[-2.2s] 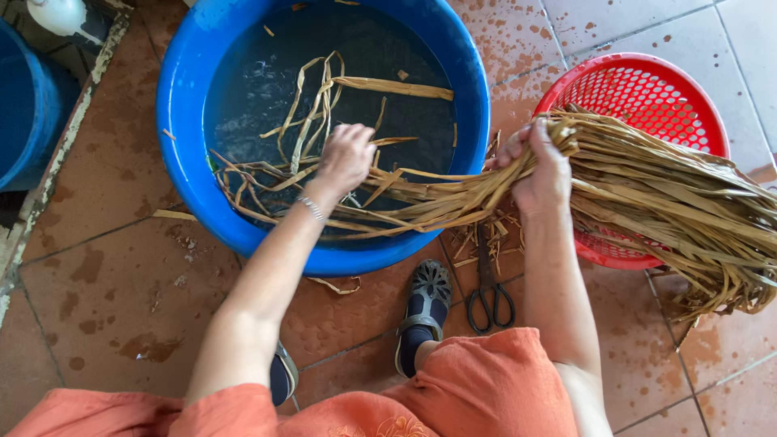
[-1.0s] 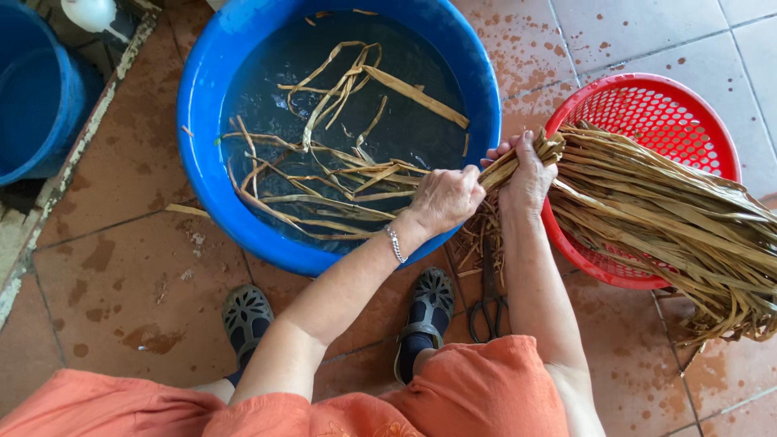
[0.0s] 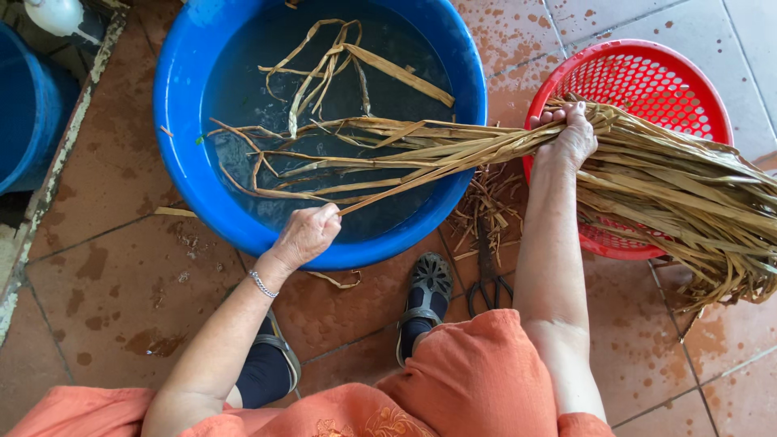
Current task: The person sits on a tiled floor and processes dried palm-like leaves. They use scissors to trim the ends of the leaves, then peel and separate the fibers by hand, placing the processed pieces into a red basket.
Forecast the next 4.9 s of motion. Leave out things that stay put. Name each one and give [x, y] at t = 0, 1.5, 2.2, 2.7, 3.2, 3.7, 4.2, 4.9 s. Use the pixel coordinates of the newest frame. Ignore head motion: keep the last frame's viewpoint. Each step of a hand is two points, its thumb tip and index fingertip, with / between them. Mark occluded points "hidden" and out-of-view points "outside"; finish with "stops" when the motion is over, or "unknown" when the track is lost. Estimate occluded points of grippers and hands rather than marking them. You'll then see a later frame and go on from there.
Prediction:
bundle of dried leaves: [443, 151] [358, 227] [353, 218] [382, 207] [378, 207] [383, 210] [376, 209] [327, 194]
wide dried leaf strip: [395, 72] [395, 72] [364, 118] [376, 167] [314, 133] [349, 177] [337, 180] [314, 185]
left hand: [337, 216]/[333, 218] [433, 99]/[455, 74] [385, 147]/[391, 148] [394, 174]/[390, 160] [367, 139]/[378, 121] [373, 165]/[376, 176] [382, 171]/[378, 171] [411, 185]/[415, 165]
right hand: [585, 99]/[570, 108] [421, 170]/[419, 172] [429, 152]/[421, 151] [457, 146]/[457, 141] [414, 171]/[414, 156] [419, 173]/[415, 158] [418, 177]/[417, 166] [421, 183]/[419, 170]

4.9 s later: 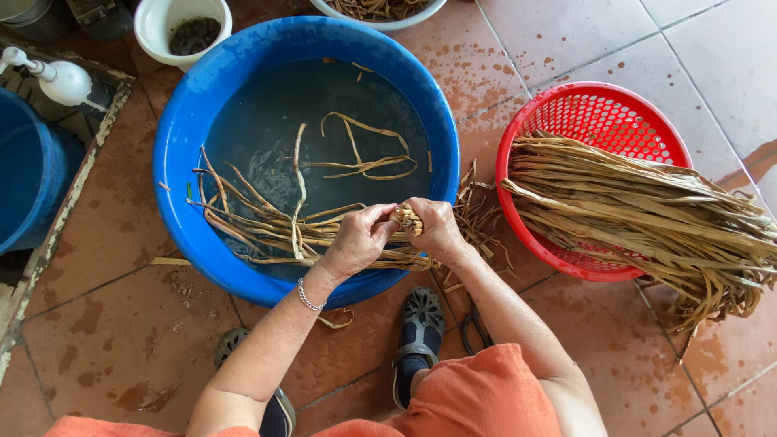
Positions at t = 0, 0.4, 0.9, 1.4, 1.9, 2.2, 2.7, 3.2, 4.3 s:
bundle of dried leaves: [316, 237] [319, 236] [333, 245] [376, 235] [371, 233] [373, 239] [314, 230] [320, 233] [389, 231]
wide dried leaf strip: [297, 231] [298, 234] [309, 237] [364, 207] [365, 206] [370, 207] hidden hidden hidden
left hand: [396, 223]/[398, 205] [390, 205]/[395, 205] [402, 216]/[403, 207] [356, 215]/[359, 206] [358, 206]/[361, 203] [365, 214]/[367, 217] [384, 221]/[382, 227] [395, 227]/[397, 212] [364, 241]/[367, 237]
right hand: [405, 221]/[402, 209] [402, 212]/[401, 206] [429, 182]/[430, 179] [431, 184]/[432, 167] [404, 213]/[408, 206] [398, 212]/[399, 201] [400, 218]/[402, 213] [400, 224]/[403, 214] [472, 162]/[468, 167]

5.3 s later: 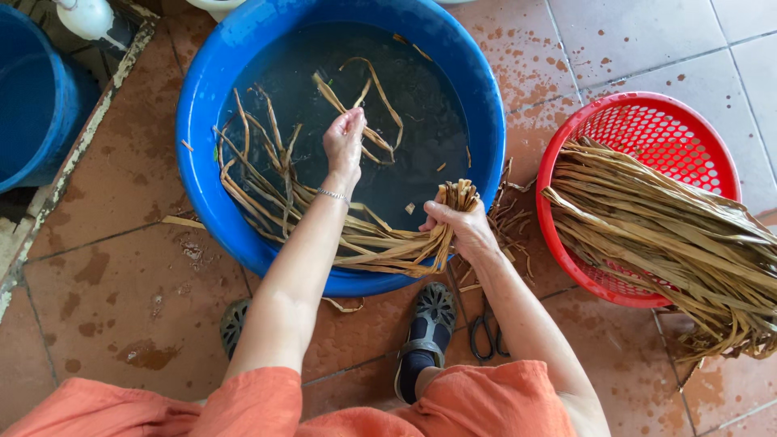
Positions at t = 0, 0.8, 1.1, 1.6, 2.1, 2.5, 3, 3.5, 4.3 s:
bundle of dried leaves: [358, 246] [344, 219] [346, 219] [391, 221] [386, 219] [383, 224] [394, 223] [376, 205] [399, 192]
thin dried leaf strand: [358, 121] [453, 212] [456, 216] hidden hidden hidden hidden hidden hidden
left hand: [365, 104]/[365, 99] [403, 222]/[420, 198] [404, 224]/[418, 201] [370, 184]/[370, 176] [355, 164]/[340, 182] [357, 162]/[354, 164] [318, 119]/[317, 120] [460, 184]/[459, 177] [476, 189]/[468, 195]
right hand: [430, 201]/[435, 205] [454, 173]/[453, 171] [455, 176]/[458, 162] [484, 168]/[483, 166] [475, 173]/[475, 168] [465, 179]/[465, 177] [491, 172]/[492, 173] [474, 174]/[474, 164] [528, 130]/[531, 130]

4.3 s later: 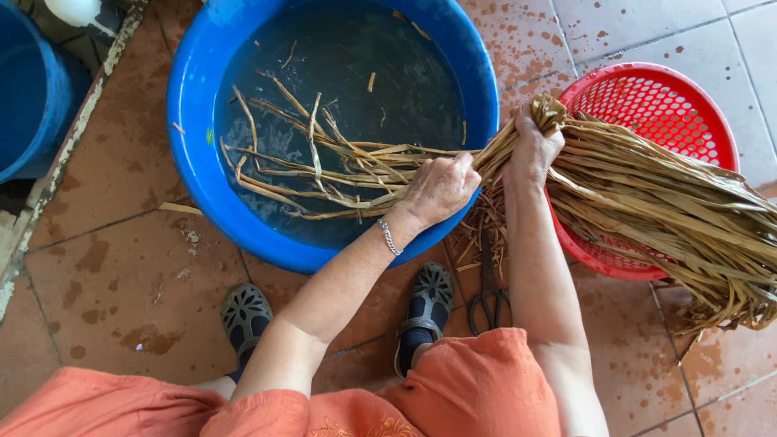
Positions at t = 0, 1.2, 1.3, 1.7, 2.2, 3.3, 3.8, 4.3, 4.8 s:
bundle of dried leaves: [395, 172] [424, 150] [426, 148] [419, 146] [340, 172] [368, 94] [236, 56] [254, 74] [301, 161]
left hand: [471, 166]/[463, 173] [348, 224]/[344, 230] [340, 226]/[336, 231] [281, 186]/[291, 166] [320, 193]/[333, 150] [411, 107]/[397, 55] outside outside [239, 179]/[224, 203]
right hand: [523, 106]/[526, 105] [535, 98]/[543, 95] [537, 98]/[545, 94] [540, 86]/[541, 90] [375, 205]/[370, 192] [336, 20]/[349, 11] [222, 130]/[207, 44] [334, 138]/[343, 128] [378, 169]/[391, 162]

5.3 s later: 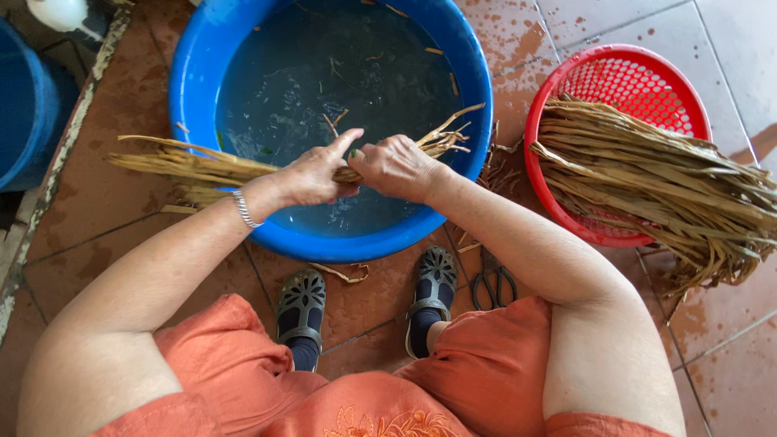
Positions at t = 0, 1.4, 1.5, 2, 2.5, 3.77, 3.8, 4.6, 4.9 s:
bundle of dried leaves: [297, 174] [177, 110] [181, 111] [192, 114] [258, 136] [272, 163] [273, 164] [270, 147] [274, 158]
black scissors: [489, 265] [482, 262] [488, 263] [532, 251] [387, 173] [400, 186] [401, 187] [421, 195] [404, 193]
left hand: [357, 193]/[364, 132] [206, 94]/[203, 98] [212, 85]/[211, 93] [239, 89]/[232, 89] [290, 107]/[297, 98] [305, 147]/[316, 127] [306, 149]/[318, 130] [304, 142]/[307, 145] [305, 147]/[308, 154]
right hand: [367, 167]/[369, 158] [479, 285]/[497, 268] [486, 286]/[504, 270] [540, 281]/[514, 249] [387, 205]/[394, 162] [416, 185]/[388, 189] [417, 185]/[387, 188] [441, 192]/[406, 196] [419, 193]/[392, 195]

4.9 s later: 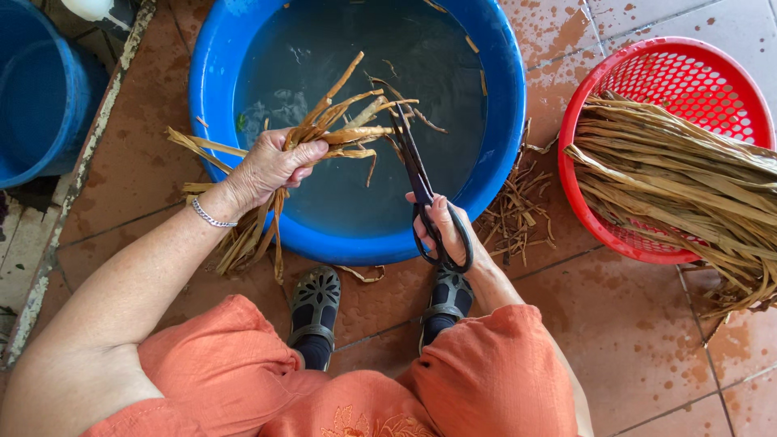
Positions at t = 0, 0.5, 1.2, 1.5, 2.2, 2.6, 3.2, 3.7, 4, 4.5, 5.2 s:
bundle of dried leaves: [291, 155] [292, 155] [280, 147] [280, 151] [289, 165] [298, 169] [278, 153] [273, 152] [263, 139] [276, 151] [280, 152]
black scissors: [425, 197] [420, 200] [443, 198] [402, 215] [396, 209] [389, 205] [409, 204] [432, 190] [417, 181] [373, 194] [379, 199]
left hand: [324, 145]/[327, 152] [326, 151]/[330, 157] [306, 137]/[305, 150] [307, 140]/[309, 148] [318, 142]/[318, 164] [326, 149]/[325, 167] [305, 134]/[306, 151] [301, 135]/[301, 155] [291, 114]/[292, 137] [306, 127]/[306, 153] [317, 136]/[317, 158]
right hand: [441, 198]/[412, 196] [451, 201]/[401, 201] [472, 205]/[418, 200] [435, 213]/[387, 218] [395, 235]/[393, 208] [387, 228]/[386, 196] [440, 198]/[390, 205] [433, 192]/[413, 194] [404, 232]/[435, 169] [374, 234]/[393, 179] [376, 238]/[401, 188]

